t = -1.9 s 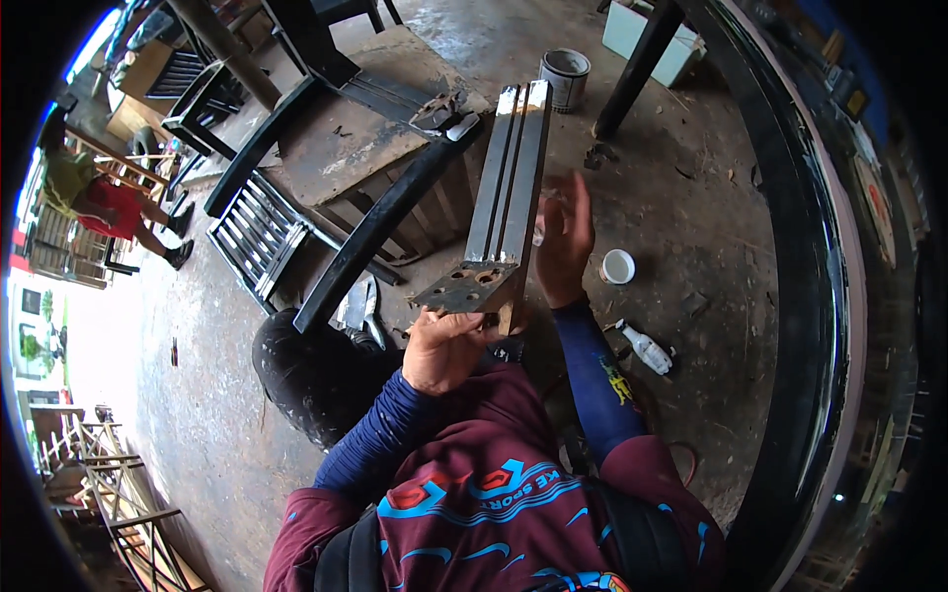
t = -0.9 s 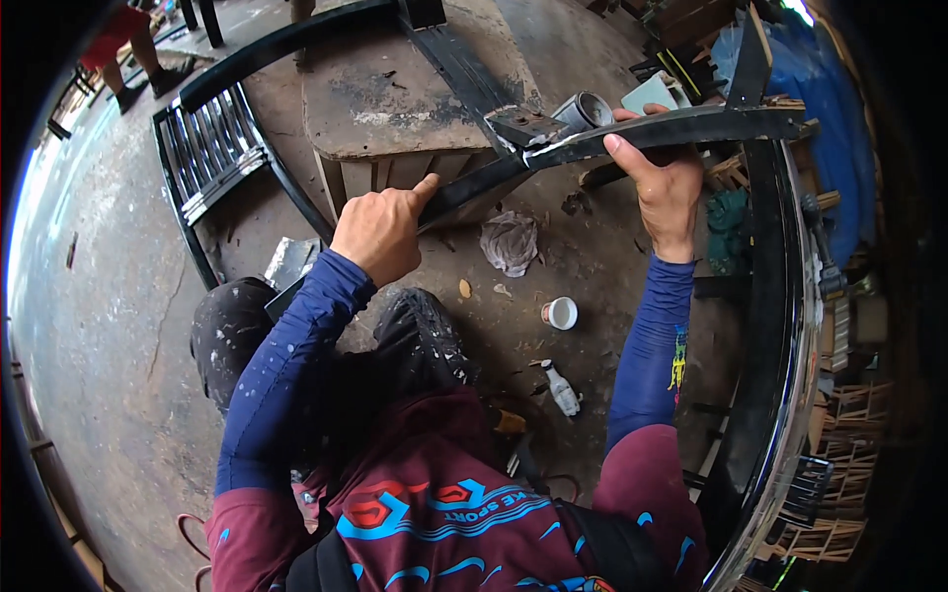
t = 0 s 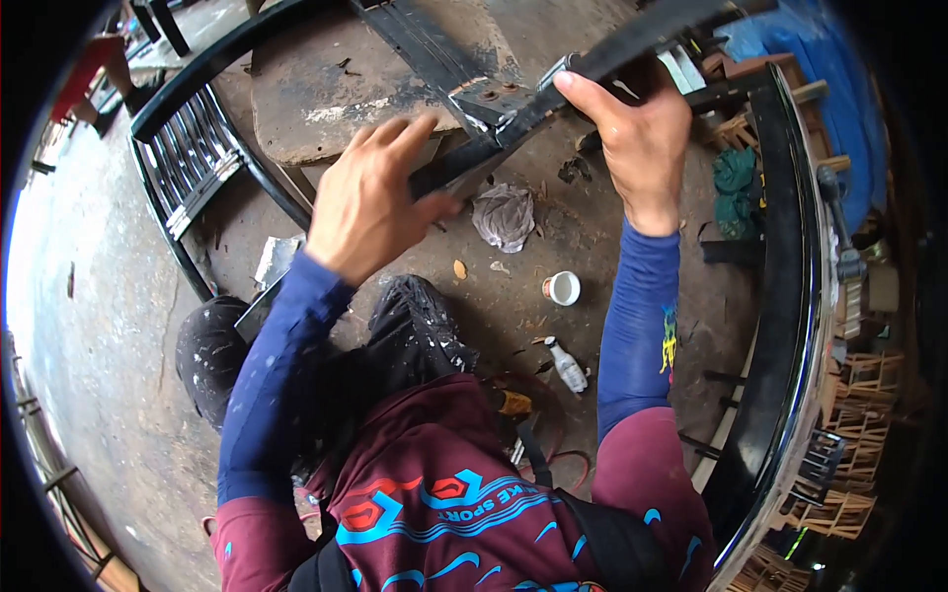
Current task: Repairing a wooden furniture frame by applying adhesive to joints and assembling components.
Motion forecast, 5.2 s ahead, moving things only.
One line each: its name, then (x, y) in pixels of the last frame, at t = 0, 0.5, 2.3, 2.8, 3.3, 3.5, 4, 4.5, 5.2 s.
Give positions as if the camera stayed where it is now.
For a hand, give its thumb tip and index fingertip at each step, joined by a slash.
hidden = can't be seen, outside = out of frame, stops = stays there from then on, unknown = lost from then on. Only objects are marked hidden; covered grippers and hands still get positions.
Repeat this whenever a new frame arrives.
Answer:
grooved black wooden rail with corner block: (622, 47) (599, 64) (675, 79) (645, 57) (661, 110) (609, 71) (544, 43) (523, 12) (560, 19)
left hand: (442, 204)/(438, 119) (526, 131)/(513, 93) unknown
right hand: (567, 82)/(588, 71) (584, 61)/(614, 44) (551, 148)/(595, 106) (533, 150)/(573, 106) (536, 161)/(570, 131) (516, 143)/(562, 104) (532, 99)/(545, 57) (510, 103)/(522, 42) (502, 116)/(535, 92)

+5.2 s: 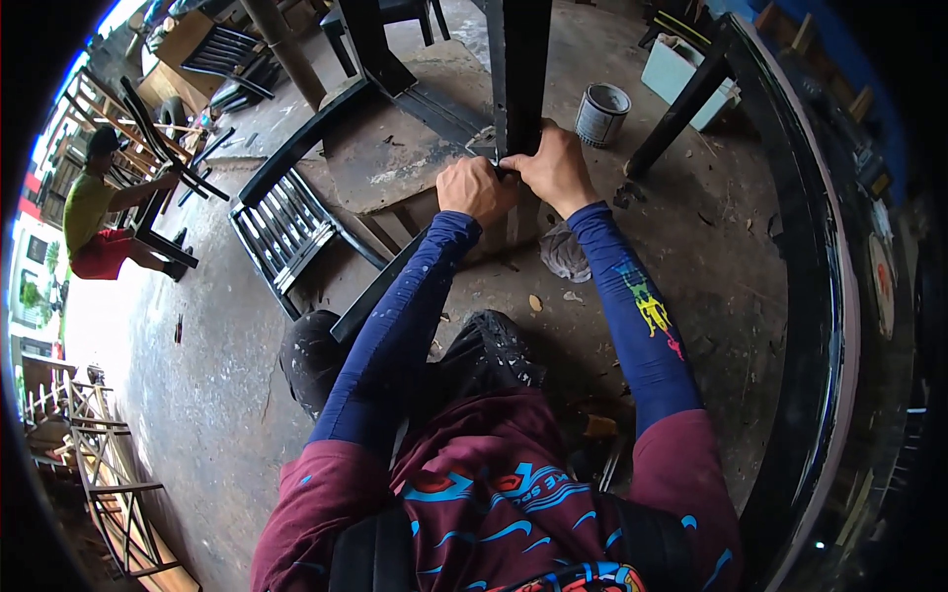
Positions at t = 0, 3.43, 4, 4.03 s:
grooved black wooden rail with corner block: (520, 67) (517, 136) (516, 146) (508, 144)
black wooden chair frame with two legs: (440, 114) (416, 39) (431, 33) (420, 31)
right hand: (508, 157)/(528, 130) (498, 153)/(505, 127) (495, 153)/(506, 130) (488, 152)/(499, 129)

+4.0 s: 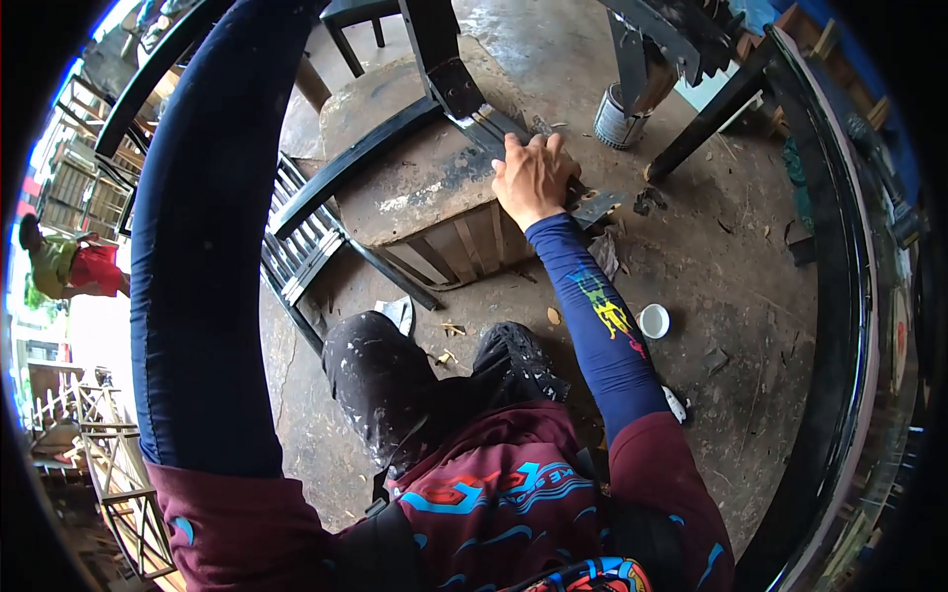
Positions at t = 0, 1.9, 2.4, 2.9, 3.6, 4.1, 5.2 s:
grooved black wooden rail with corner block: (527, 154) (544, 151) (543, 152) (553, 156) (538, 149) (536, 150) (525, 160)
black wooden chair frame with two legs: (430, 30) (443, 37) (429, 29) (462, 37) (444, 32) (415, 4) (418, 28)
right hand: (506, 164)/(518, 137) (467, 123)/(497, 85) (465, 124)/(496, 80) (467, 125)/(500, 88) (466, 119)/(483, 89) (461, 122)/(485, 82) (477, 152)/(513, 141)

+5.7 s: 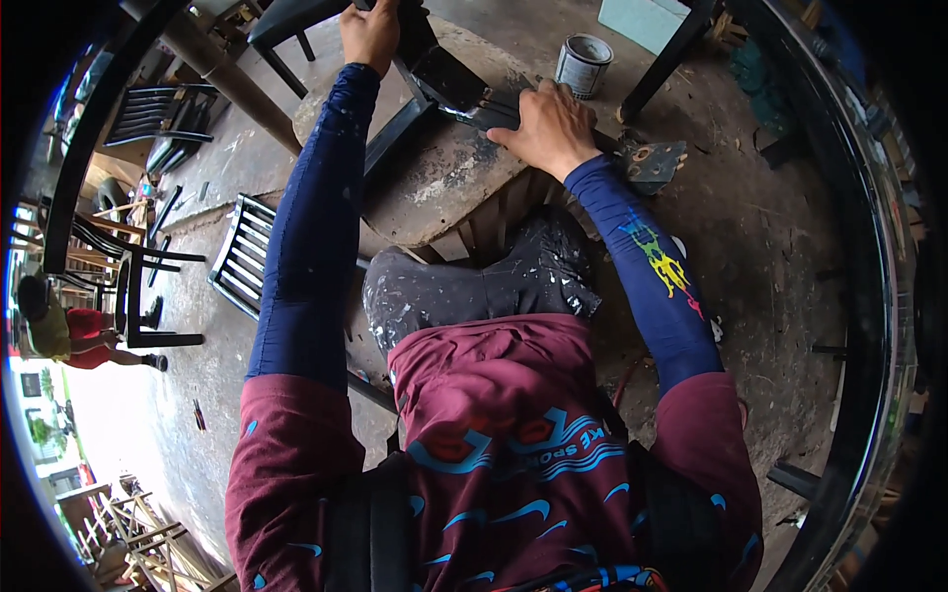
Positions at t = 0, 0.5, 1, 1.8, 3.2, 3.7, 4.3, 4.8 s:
grooved black wooden rail with corner block: (560, 130) (558, 129) (564, 143) (561, 168) (568, 176) (563, 177) (561, 174) (654, 38)
black wooden chair frame with two legs: (403, 18) (402, 13) (423, 21) (455, 35) (466, 68) (466, 73) (444, 43) outside
left hand: outside outside outside (457, 10)/(470, 2) (464, 13)/(476, 11) (455, 12)/(479, 15) (469, 54)/(460, 67) outside
right hand: (499, 132)/(528, 109) (494, 131)/(526, 109) (507, 145)/(538, 123) (507, 156)/(540, 138) (532, 182)/(563, 139) (532, 180)/(548, 126) (526, 174)/(542, 127) (646, 74)/(631, 28)

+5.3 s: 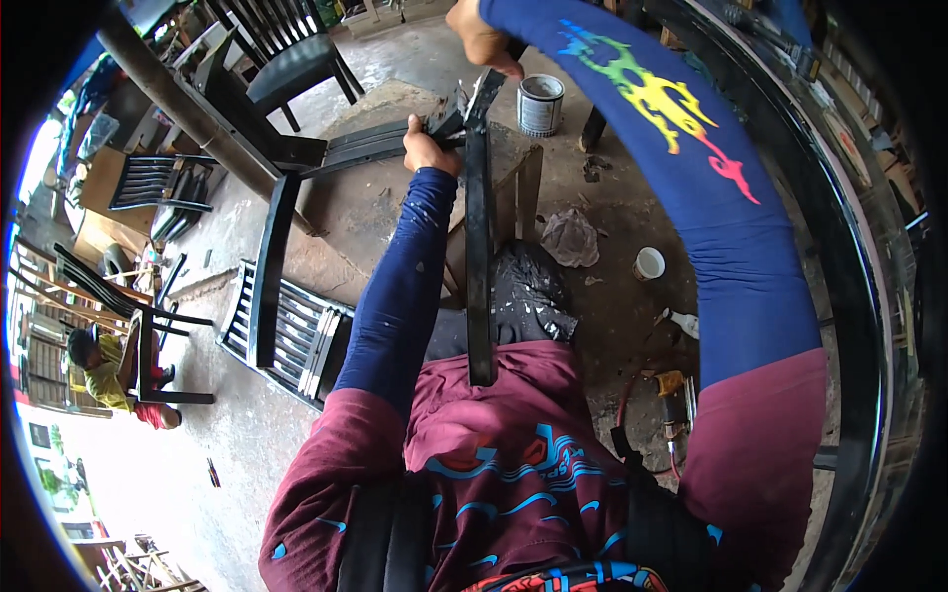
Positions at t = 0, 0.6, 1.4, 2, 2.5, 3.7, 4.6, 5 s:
grooved black wooden rail with corner block: (492, 71) (475, 75) (476, 48) (499, 38) (502, 46) (508, 48) (479, 33) (511, 43)
black wooden chair frame with two legs: (367, 145) (355, 143) (360, 148) (362, 156) (362, 156) (361, 161) (345, 173) (381, 159)
left hand: (404, 116)/(419, 118) (425, 134)/(419, 142) (481, 128)/(480, 84) (441, 166)/(434, 127) (445, 172)/(438, 130) (444, 169)/(439, 130) (438, 172)/(433, 138) (459, 165)/(451, 137)
right hand: (510, 70)/(512, 50) (440, 72)/(437, 48) (482, 129)/(490, 92) (487, 144)/(488, 124) (505, 159)/(489, 133) (467, 146)/(481, 128) (440, 151)/(466, 151) (472, 127)/(487, 128)

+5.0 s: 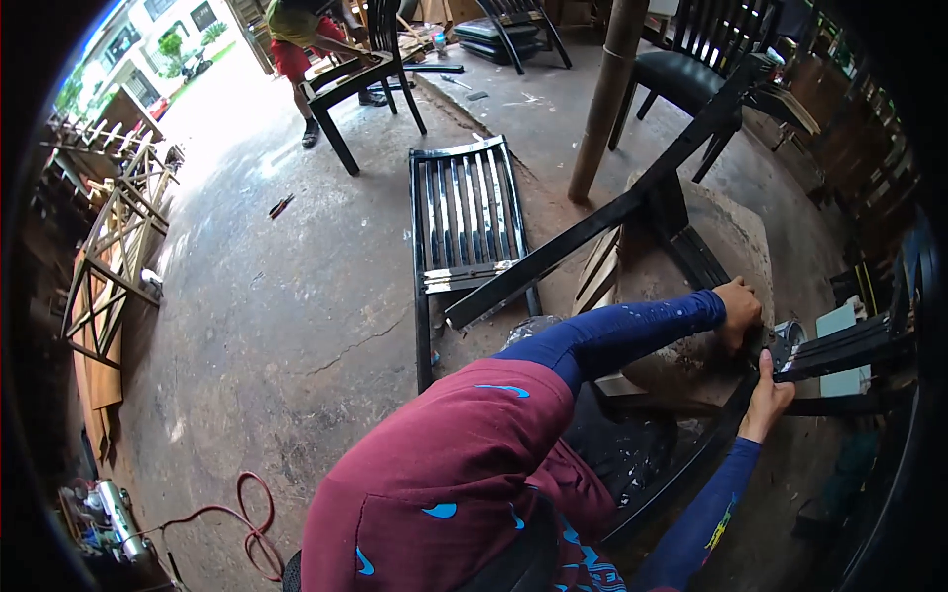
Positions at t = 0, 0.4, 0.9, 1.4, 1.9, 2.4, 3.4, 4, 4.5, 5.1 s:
grooved black wooden rail with corner block: (841, 349) (841, 352) (849, 340) (848, 334) (854, 334) (838, 308) (845, 336) (845, 340) (844, 335) (841, 332)
left hand: (730, 351)/(748, 327) (732, 350)/(748, 328) (726, 347)/(755, 321) (726, 341)/(754, 314) (729, 337)/(765, 303) (584, 145)/(580, 133) (388, 139)/(374, 156) (391, 143)/(377, 152) (402, 130)/(389, 144) (409, 127)/(393, 142)
right hand: (766, 350)/(766, 358) (772, 353)/(768, 372) (771, 348)/(763, 371) (769, 345)/(761, 374) (773, 346)/(768, 369) (763, 330)/(760, 348) (777, 341)/(773, 355) stops

